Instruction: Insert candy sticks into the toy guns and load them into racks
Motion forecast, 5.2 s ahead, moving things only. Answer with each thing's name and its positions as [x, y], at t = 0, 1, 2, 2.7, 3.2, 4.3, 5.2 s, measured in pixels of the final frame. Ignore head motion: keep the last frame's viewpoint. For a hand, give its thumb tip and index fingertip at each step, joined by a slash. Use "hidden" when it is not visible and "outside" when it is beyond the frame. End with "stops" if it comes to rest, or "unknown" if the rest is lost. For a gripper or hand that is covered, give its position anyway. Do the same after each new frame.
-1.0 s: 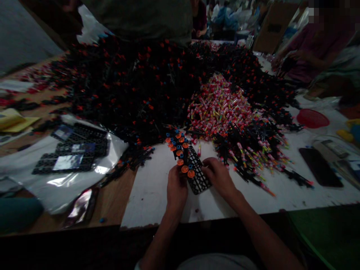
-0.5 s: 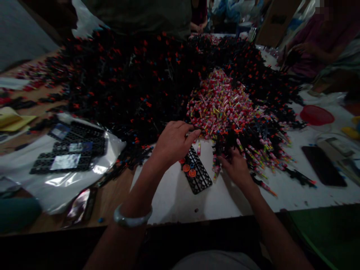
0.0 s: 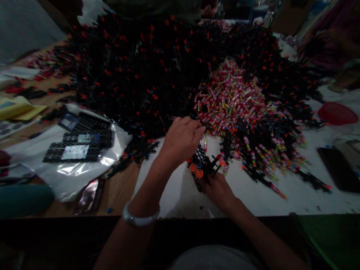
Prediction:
black toy gun with orange tip: hidden [235, 156] [213, 181] hidden hidden hidden hidden
black toy gun with orange tip: hidden hidden hidden [221, 171] [214, 192] [216, 220] [216, 220]
left hand: [204, 128]/[202, 131] [217, 135]/[201, 120] [219, 135]/[202, 121] [218, 135]/[203, 121] [216, 136]/[202, 121] [207, 134]/[204, 138] [214, 139]/[208, 134]
right hand: [198, 177]/[195, 175] [239, 163]/[240, 160] [204, 180]/[203, 180] [202, 188]/[209, 183] [211, 181]/[209, 178] [198, 164]/[201, 160] [235, 149]/[237, 150]

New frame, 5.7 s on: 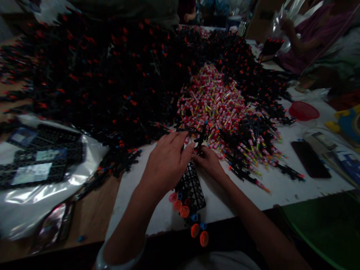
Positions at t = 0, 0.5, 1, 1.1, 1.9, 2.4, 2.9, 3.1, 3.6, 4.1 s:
black toy gun with orange tip: hidden hidden hidden hidden [247, 148] [223, 152] [209, 147] [201, 148] [207, 148] hidden
left hand: [193, 145]/[190, 135] [193, 145]/[189, 133] [193, 144]/[188, 128] [193, 144]/[188, 127] [192, 143]/[193, 128] [191, 144]/[194, 136] stops
right hand: [191, 154]/[194, 154] [191, 150]/[193, 147] [187, 151]/[190, 150] [187, 151]/[190, 149] [241, 152]/[244, 149] [217, 152]/[216, 154] [195, 159]/[195, 158] [192, 157]/[191, 154] [195, 157]/[194, 156] [215, 156]/[216, 151]

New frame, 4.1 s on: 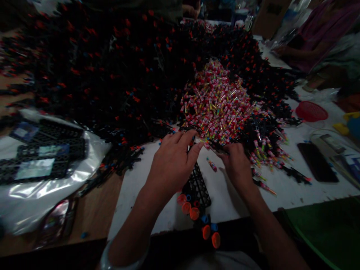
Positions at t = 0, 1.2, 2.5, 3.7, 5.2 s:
black toy gun with orange tip: hidden [249, 170] [209, 173] hidden hidden
black toy gun with orange tip: [261, 184] [261, 184] [261, 184] [220, 179] hidden
left hand: [203, 145]/[198, 135] [205, 143]/[193, 125] [208, 146]/[200, 131] [218, 150]/[210, 131] [213, 149]/[208, 128]
right hand: [218, 156]/[220, 152] [259, 171]/[257, 170] [197, 182]/[193, 180] [198, 186]/[196, 184] unknown

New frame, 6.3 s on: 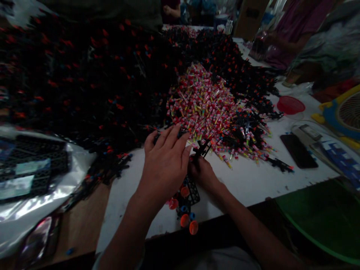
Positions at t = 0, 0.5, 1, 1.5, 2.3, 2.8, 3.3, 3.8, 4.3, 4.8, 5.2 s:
black toy gun with orange tip: hidden hidden [229, 146] [207, 156] [194, 169] hidden hidden hidden hidden hidden hidden
black toy gun with orange tip: hidden hidden hidden hidden hidden [217, 156] [209, 162] hidden hidden hidden hidden
black toy gun with orange tip: hidden hidden hidden hidden hidden hidden hidden hidden [239, 141] [196, 173] hidden
left hand: [191, 148]/[192, 135] [194, 149]/[195, 137] [194, 149]/[195, 139] [194, 149]/[195, 138] [195, 149]/[195, 137] [197, 151]/[195, 138] [196, 151]/[195, 138] [197, 151]/[191, 136] [197, 146]/[191, 126] [197, 147]/[194, 129] [201, 149]/[194, 128]
right hand: [191, 164]/[187, 161] [211, 157]/[206, 154] [230, 147]/[229, 144] [212, 169]/[211, 160] [189, 168]/[187, 165] [214, 169]/[219, 169] [193, 172]/[192, 171] [220, 153]/[222, 151] [230, 146]/[234, 146] [186, 179]/[182, 174] [224, 149]/[223, 145]

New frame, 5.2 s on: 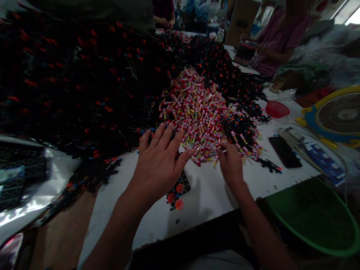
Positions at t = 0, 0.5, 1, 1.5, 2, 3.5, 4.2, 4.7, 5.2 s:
black toy gun with orange tip: [226, 137] [212, 151] [206, 163] [184, 184] hidden hidden hidden hidden hidden
black toy gun with orange tip: hidden hidden hidden hidden hidden hidden [206, 153] [197, 154] hidden
left hand: [193, 152]/[186, 132] [191, 151]/[186, 133] [191, 150]/[186, 132] [192, 150]/[186, 132] [187, 152]/[181, 133] [200, 154]/[192, 136] [197, 154]/[191, 136] [196, 153]/[190, 136] [197, 155]/[192, 139]
right hand: [216, 151]/[216, 148] [221, 160]/[222, 161] [194, 178]/[197, 175] [180, 189]/[176, 186] [236, 154]/[238, 149] [182, 192]/[175, 189] [194, 166]/[196, 161] [184, 169]/[183, 165] [239, 137]/[240, 137]

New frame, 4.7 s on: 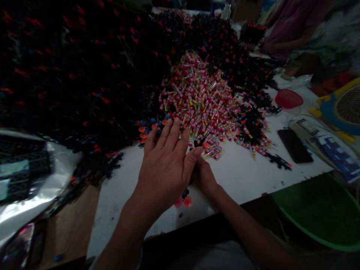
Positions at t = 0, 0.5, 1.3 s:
black toy gun with orange tip: hidden [244, 133] [213, 152]
right hand: [187, 164]/[186, 159] [246, 130]/[247, 130] [195, 167]/[202, 164]

